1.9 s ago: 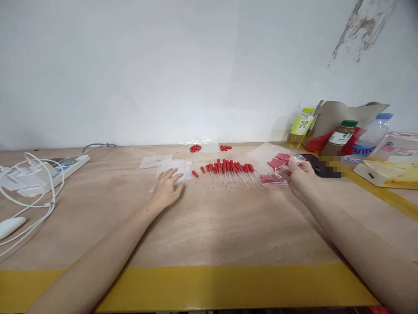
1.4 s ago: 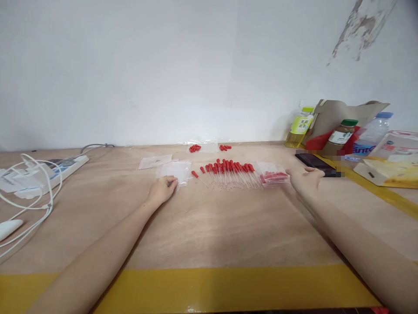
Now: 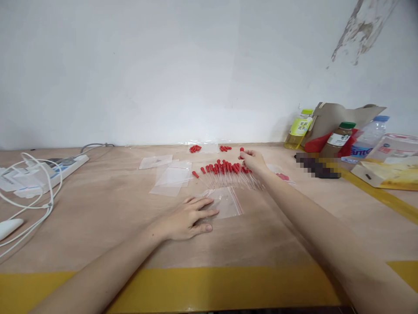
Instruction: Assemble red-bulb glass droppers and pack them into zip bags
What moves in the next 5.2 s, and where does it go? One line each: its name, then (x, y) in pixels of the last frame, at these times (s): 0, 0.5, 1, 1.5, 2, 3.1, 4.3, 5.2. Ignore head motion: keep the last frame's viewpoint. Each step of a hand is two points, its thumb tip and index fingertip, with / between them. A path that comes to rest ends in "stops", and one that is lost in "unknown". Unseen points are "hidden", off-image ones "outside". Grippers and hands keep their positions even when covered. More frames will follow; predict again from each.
red-bulb glass dropper: (244, 160) (253, 184) (238, 198) (230, 204) (227, 205) (227, 213) stops
red-bulb glass dropper: hidden hidden hidden hidden hidden (243, 173) (252, 188) (233, 203)
left hand: (211, 230)/(221, 211) (212, 220)/(222, 211) (214, 220)/(227, 210) (215, 220)/(229, 209) (209, 215)/(215, 201) (208, 216)/(218, 208) (208, 216)/(217, 197) (208, 216)/(216, 197)
right hand: (241, 154)/(240, 157) (257, 174)/(262, 171) (246, 197)/(249, 193) (239, 205)/(242, 200) (241, 205)/(245, 201) (239, 171)/(239, 168) (257, 181)/(264, 181) (244, 200)/(237, 196)

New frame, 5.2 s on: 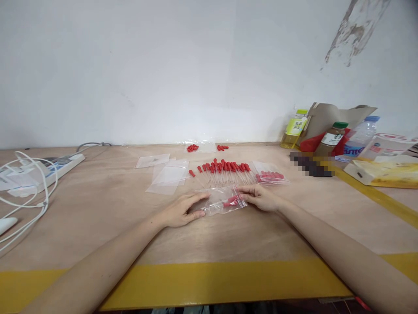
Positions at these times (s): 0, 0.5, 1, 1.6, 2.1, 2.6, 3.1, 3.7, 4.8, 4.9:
red-bulb glass dropper: (228, 201) (220, 201) (220, 208) stops
red-bulb glass dropper: hidden hidden hidden (244, 175) (249, 177) (254, 181) (233, 197) (219, 203) stops
red-bulb glass dropper: hidden hidden hidden hidden hidden hidden hidden hidden (229, 166) (239, 168)
left hand: (204, 214)/(212, 195) (204, 214)/(212, 198) (203, 214)/(213, 203) (204, 215)/(212, 205) (204, 216)/(212, 204) (204, 216)/(213, 205) (205, 215)/(212, 195) (205, 216)/(212, 198) (204, 216)/(213, 202) (204, 216)/(213, 202)
right hand: (239, 197)/(232, 194) (236, 197)/(233, 197) (241, 210)/(237, 204) (243, 174)/(242, 175) (236, 170)/(235, 168) (252, 174)/(260, 163) (243, 190)/(246, 189) (236, 200)/(231, 202) (228, 164)/(232, 151) (237, 166)/(244, 150)

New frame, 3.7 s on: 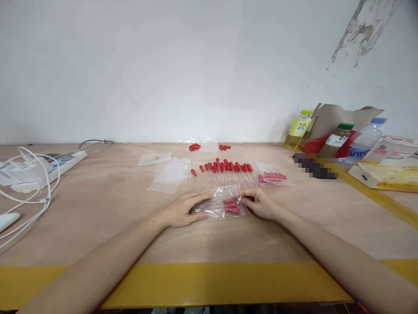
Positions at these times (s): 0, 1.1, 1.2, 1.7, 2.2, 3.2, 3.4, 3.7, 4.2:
red-bulb glass dropper: hidden (232, 166) (242, 168) (240, 188) (223, 201) (219, 199) stops
red-bulb glass dropper: hidden hidden hidden hidden hidden (238, 172) (241, 170) (246, 168) (248, 184)
right hand: (239, 200)/(234, 202) (230, 164)/(235, 151) (240, 166)/(248, 150) (249, 179)/(253, 176) (238, 196)/(234, 196) (235, 171)/(236, 166) (233, 171)/(234, 164) (245, 165)/(249, 151) (250, 176)/(258, 173)

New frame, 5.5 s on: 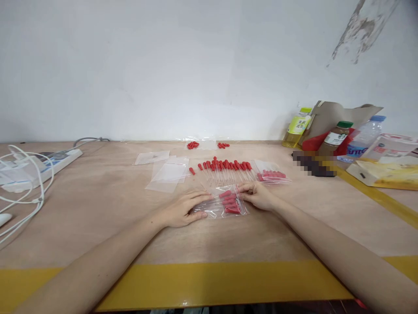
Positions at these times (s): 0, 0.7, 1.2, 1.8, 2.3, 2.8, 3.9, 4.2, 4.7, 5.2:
clear zip bag: (221, 201) (223, 201) (261, 162) (268, 170) stops
clear zip bag: hidden (166, 175) (166, 175) (167, 175) (191, 203) (203, 204) (215, 200) stops
red-bulb glass dropper: (196, 177) (196, 177) (196, 177) (196, 177) (196, 177) (194, 167) (247, 183) (240, 186) (223, 198) (220, 199)
left hand: (206, 215)/(215, 198) (206, 215)/(216, 198) (184, 181)/(182, 172) (174, 177)/(176, 178) (182, 211)/(193, 202) (197, 227)/(209, 207) (207, 211)/(214, 197) stops
right hand: (235, 196)/(234, 199) (230, 194)/(230, 196) (275, 157)/(273, 159) (281, 165)/(297, 160) (220, 181)/(216, 181) (193, 171)/(188, 163) (250, 178)/(257, 169) (246, 179)/(253, 172) (232, 199)/(235, 199) (233, 201)/(227, 196)

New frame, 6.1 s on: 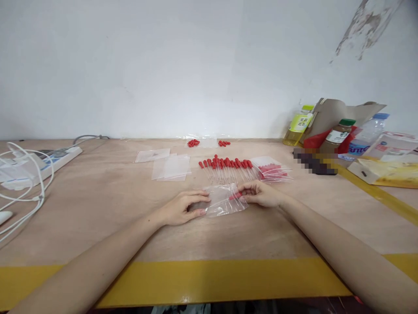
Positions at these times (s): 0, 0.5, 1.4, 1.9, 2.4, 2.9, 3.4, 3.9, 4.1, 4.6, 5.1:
red-bulb glass dropper: hidden hidden (234, 170) (235, 164) (254, 177) (237, 191) (227, 198) (228, 199) (226, 198) (222, 203) (222, 203)
left hand: (206, 213)/(214, 201) (206, 212)/(214, 202) (205, 211)/(204, 209) (205, 214)/(212, 206) (206, 214)/(212, 206) (206, 213)/(214, 195) (207, 213)/(214, 195) (207, 213)/(214, 196) (207, 212)/(214, 195) (206, 212)/(213, 196) (205, 212)/(213, 203)
right hand: (240, 201)/(234, 196) (240, 191)/(242, 203) (231, 168)/(231, 164) (235, 160)/(238, 148) (254, 171)/(262, 163) (246, 187)/(252, 184) (240, 199)/(241, 194) (241, 202)/(244, 197) (238, 197)/(240, 192) (241, 194)/(236, 194) (241, 166)/(240, 162)

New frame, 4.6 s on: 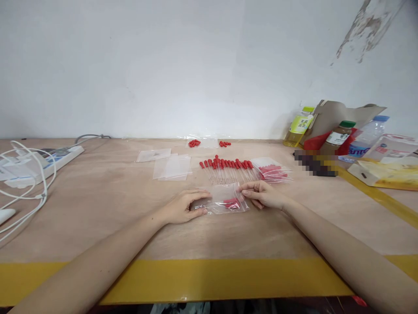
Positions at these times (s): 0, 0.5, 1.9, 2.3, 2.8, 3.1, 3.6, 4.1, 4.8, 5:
red-bulb glass dropper: hidden (243, 169) (235, 194) (228, 198) (222, 198) stops
red-bulb glass dropper: hidden hidden hidden hidden hidden hidden hidden (238, 173) (253, 179) (250, 181)
right hand: (242, 194)/(236, 194) (242, 167)/(241, 162) (243, 191)/(241, 185) (240, 197)/(240, 193) (237, 194)/(235, 197) (240, 192)/(240, 199) (248, 181)/(253, 186) (235, 172)/(234, 165) (250, 175)/(259, 165) (252, 174)/(259, 170)

